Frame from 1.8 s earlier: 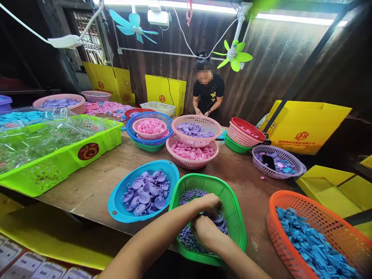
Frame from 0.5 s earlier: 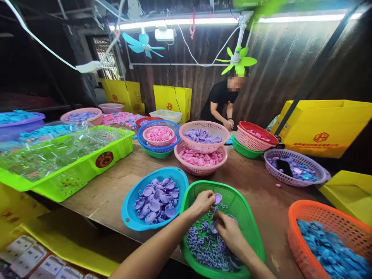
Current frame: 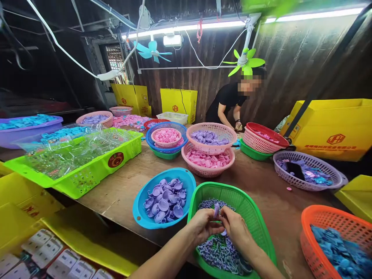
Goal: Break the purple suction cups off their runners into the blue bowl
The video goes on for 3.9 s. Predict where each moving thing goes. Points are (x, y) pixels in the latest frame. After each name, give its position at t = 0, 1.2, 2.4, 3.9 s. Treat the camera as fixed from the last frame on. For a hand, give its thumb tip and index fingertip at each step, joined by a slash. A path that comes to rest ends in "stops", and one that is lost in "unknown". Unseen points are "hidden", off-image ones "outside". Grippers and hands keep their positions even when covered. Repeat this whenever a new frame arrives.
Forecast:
purple suction cup: (217, 210) (212, 218) (212, 218) (213, 214)
left hand: (220, 215)/(224, 215) (212, 217)/(212, 220) (215, 215)/(215, 220) (215, 214)/(216, 215)
right hand: (223, 216)/(221, 220) (219, 218)/(213, 218) (219, 212)/(220, 223) (226, 213)/(222, 216)

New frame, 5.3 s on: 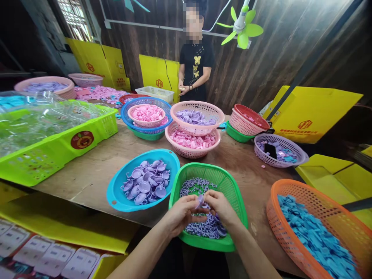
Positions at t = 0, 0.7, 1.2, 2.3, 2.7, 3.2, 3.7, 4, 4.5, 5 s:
purple suction cup: (201, 201) (199, 198) (197, 196) (201, 203) (201, 202) (208, 194) (211, 189) (214, 194) (205, 196) (202, 197)
left hand: (201, 201)/(202, 202) (202, 199)/(203, 198) (199, 196)/(201, 198) (204, 197)/(202, 205) (204, 197)/(203, 202) (212, 193)/(209, 197) (216, 188)/(213, 186) (214, 191)/(214, 192) (208, 199)/(210, 202) (203, 194)/(208, 197)
right hand: (205, 197)/(206, 201) (207, 195)/(206, 200) (208, 199)/(208, 203) (202, 191)/(201, 193) (206, 195)/(205, 198) (212, 205)/(208, 197) (227, 191)/(222, 193) (224, 192)/(220, 196) (210, 194)/(207, 195) (207, 195)/(204, 196)

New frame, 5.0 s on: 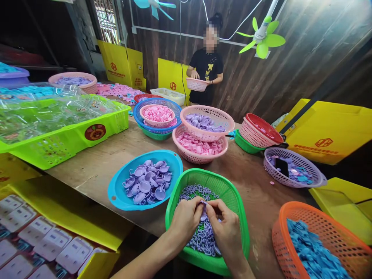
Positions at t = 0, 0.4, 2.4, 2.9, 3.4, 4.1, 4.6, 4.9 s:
stack of red and pink baskets: (260, 132) (260, 132) (282, 109) (272, 120) (263, 131) stops
right hand: (208, 206)/(205, 207) (206, 206)/(204, 212) (295, 117)/(291, 117) unknown

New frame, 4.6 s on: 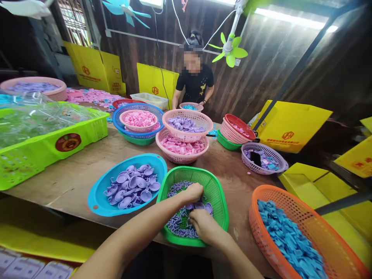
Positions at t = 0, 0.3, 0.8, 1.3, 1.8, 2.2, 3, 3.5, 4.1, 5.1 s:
purple suction cup: hidden (192, 188) (187, 198) (189, 202) (187, 197) (186, 200) (183, 196) hidden hidden hidden
left hand: (198, 198)/(202, 199) (190, 188)/(197, 185) (190, 196)/(192, 202) (191, 197)/(192, 200) (189, 196)/(192, 198) (186, 197)/(187, 201) (184, 202)/(184, 202) (159, 184)/(162, 176) (185, 202)/(187, 197) (180, 194)/(178, 195)
right hand: (192, 219)/(190, 226) (201, 199)/(197, 201) (193, 198)/(186, 191) (195, 198)/(191, 198) (192, 199)/(190, 200) (191, 198)/(191, 201) (183, 200)/(181, 205) (189, 194)/(186, 192) (198, 196)/(196, 199) (190, 187)/(194, 195)

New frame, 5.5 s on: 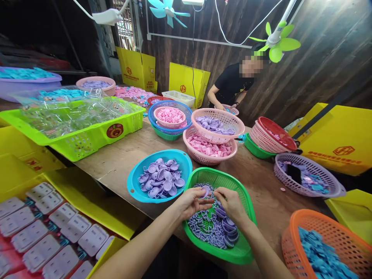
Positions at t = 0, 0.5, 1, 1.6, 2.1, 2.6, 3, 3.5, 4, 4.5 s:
purple suction cup: (205, 191) (211, 200) (213, 208) (214, 217) (224, 222) (211, 203) (213, 208) (212, 207) (209, 206) hidden
left hand: (208, 191)/(209, 190) (214, 198)/(211, 199) (214, 206)/(214, 209) (219, 214)/(215, 222) (226, 216)/(227, 224) (210, 205)/(213, 200) (213, 205)/(215, 209) (211, 202)/(215, 209) (210, 205)/(210, 206) (186, 175)/(186, 164)
right hand: (216, 192)/(213, 198) (216, 196)/(210, 196) (218, 201)/(211, 201) (221, 210)/(215, 212) (225, 208)/(225, 209) (226, 202)/(226, 207) (221, 206)/(217, 204) (218, 205)/(216, 205) (214, 205)/(210, 209) (216, 215)/(212, 212)

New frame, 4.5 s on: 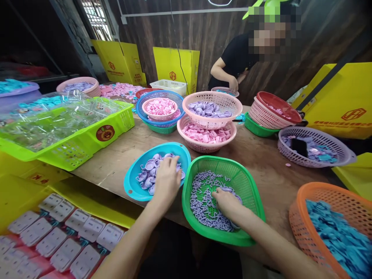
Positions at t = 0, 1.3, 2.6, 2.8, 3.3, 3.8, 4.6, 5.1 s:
purple suction cup: hidden (228, 180) (208, 193) (212, 198) (212, 198) (191, 178) hidden hidden
left hand: (180, 169)/(179, 157) (231, 185)/(227, 184) (210, 193)/(215, 192) (210, 194)/(216, 196) (209, 194)/(214, 194) (187, 179)/(190, 179) (227, 191)/(231, 190) (221, 198)/(226, 199)
right hand: (219, 202)/(214, 199) (236, 205)/(229, 206) (224, 199)/(221, 199) (221, 199)/(219, 197) (216, 197)/(215, 201) (220, 190)/(216, 190) (225, 211)/(220, 213) (229, 198)/(226, 198)

